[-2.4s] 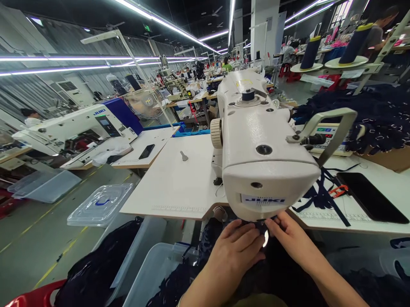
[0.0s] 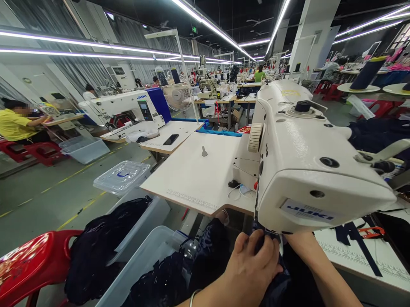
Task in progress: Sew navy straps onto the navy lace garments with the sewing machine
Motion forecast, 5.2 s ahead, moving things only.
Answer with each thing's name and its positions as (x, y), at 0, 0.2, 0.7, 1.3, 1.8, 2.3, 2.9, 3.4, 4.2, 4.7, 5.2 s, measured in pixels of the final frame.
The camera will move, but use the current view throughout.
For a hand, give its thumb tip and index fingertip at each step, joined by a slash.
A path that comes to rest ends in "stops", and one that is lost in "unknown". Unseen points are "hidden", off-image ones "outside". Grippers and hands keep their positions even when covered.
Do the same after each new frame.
navy lace garment: (291, 280) (291, 281) (294, 280) (287, 267) (286, 274) (286, 292) (277, 286) (285, 283) (290, 279) (302, 279) (299, 278)
left hand: (280, 265)/(277, 241) (283, 264)/(278, 239) (285, 263)/(279, 237) (280, 256)/(274, 237) (278, 255)/(282, 241) (292, 306)/outside (266, 262)/(277, 248) (271, 257)/(276, 240) (276, 257)/(275, 237) (293, 270)/(278, 239) (275, 278)/(267, 241)
right hand: (271, 218)/(269, 220) (271, 219)/(269, 222) (272, 222)/(270, 226) (283, 219)/(275, 220) (282, 258)/(275, 261) unknown

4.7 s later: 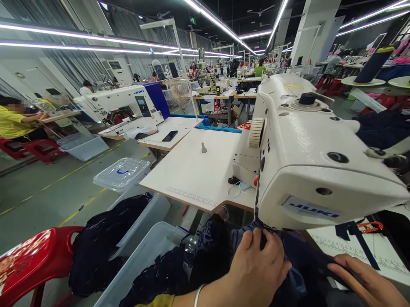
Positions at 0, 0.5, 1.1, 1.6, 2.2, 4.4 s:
navy lace garment: (301, 273) (298, 273) (279, 270) (276, 270) (277, 269) (287, 265)
left hand: (292, 266)/(278, 235) (274, 272)/(266, 237) (261, 251)/(275, 242) (260, 252)/(271, 243) (261, 251)/(273, 240) unknown

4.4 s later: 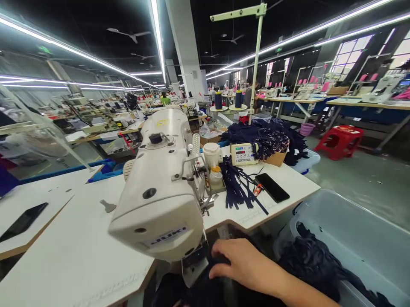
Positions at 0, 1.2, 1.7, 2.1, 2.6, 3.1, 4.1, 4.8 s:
navy lace garment: (215, 286) (215, 306) outside outside outside outside outside outside
navy strap: hidden (235, 239) (201, 290) (199, 293) (201, 293) (214, 278) (215, 296) (229, 277)
right hand: (208, 272)/(213, 260) (236, 243)/(232, 244) (217, 291)/(203, 289) (208, 293)/(200, 289) (215, 295)/(198, 294) (217, 270)/(215, 272) (216, 297)/(212, 302) (220, 301)/(219, 300)

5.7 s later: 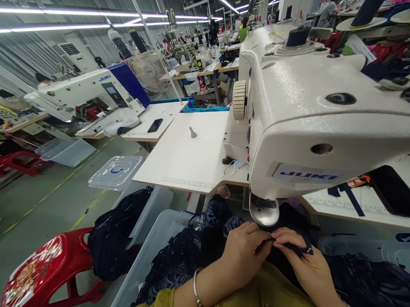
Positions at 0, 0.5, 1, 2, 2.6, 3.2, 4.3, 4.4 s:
navy lace garment: (275, 258) (276, 258) (276, 243) (281, 247) (275, 253) (278, 260) (283, 243) (283, 241)
navy strap: (301, 244) (305, 234) (274, 204) (273, 205) (294, 220) (295, 224) hidden hidden
left hand: (270, 239)/(272, 241) (277, 246)/(266, 239) (261, 217)/(264, 210) (274, 239)/(277, 220) (270, 228)/(272, 223) (275, 236)/(276, 235) (272, 224)/(272, 209) (273, 224)/(271, 207)
right hand: (276, 242)/(277, 244) (280, 230)/(278, 234) (270, 203)/(275, 202) (273, 208)/(282, 218) (285, 226)/(279, 228) (280, 231)/(278, 230) (273, 191)/(270, 198) (272, 189)/(266, 193)

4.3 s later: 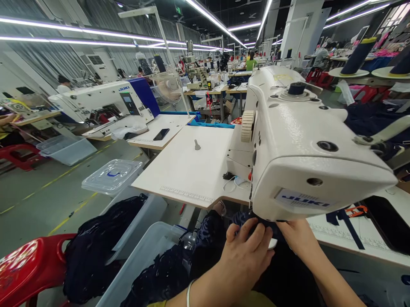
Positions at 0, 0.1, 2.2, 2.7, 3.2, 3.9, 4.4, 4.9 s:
navy lace garment: (282, 269) (282, 267) (311, 270) (306, 283) outside outside outside hidden
navy lace garment: hidden hidden hidden (201, 226) (216, 233) (271, 264) (249, 250) (274, 273)
right hand: (273, 212)/(270, 219) (272, 210)/(266, 214) (313, 283)/(293, 267) (343, 271)/(342, 277) (395, 302)/(386, 305) (290, 274)/(289, 280) (251, 282)/(243, 272) (278, 251)/(280, 256)

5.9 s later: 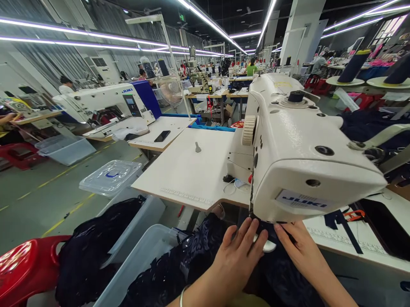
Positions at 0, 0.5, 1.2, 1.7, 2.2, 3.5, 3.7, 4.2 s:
navy lace garment: (279, 273) (280, 271) (279, 271) (279, 270) (278, 269) (248, 254) (245, 256) (278, 280)
left hand: (259, 250)/(266, 233) (259, 250)/(266, 233) (259, 251)/(266, 233) (258, 253)/(266, 232) (259, 253)/(265, 232) (213, 227)/(220, 227) (214, 226)/(222, 219) (264, 257)/(273, 245)
right hand: (276, 227)/(270, 229) (276, 226)/(272, 231) (276, 226)/(272, 234) (275, 224)/(270, 231) (275, 226)/(270, 231) (284, 243)/(282, 249) (275, 229)/(275, 238) (272, 227)/(276, 233)

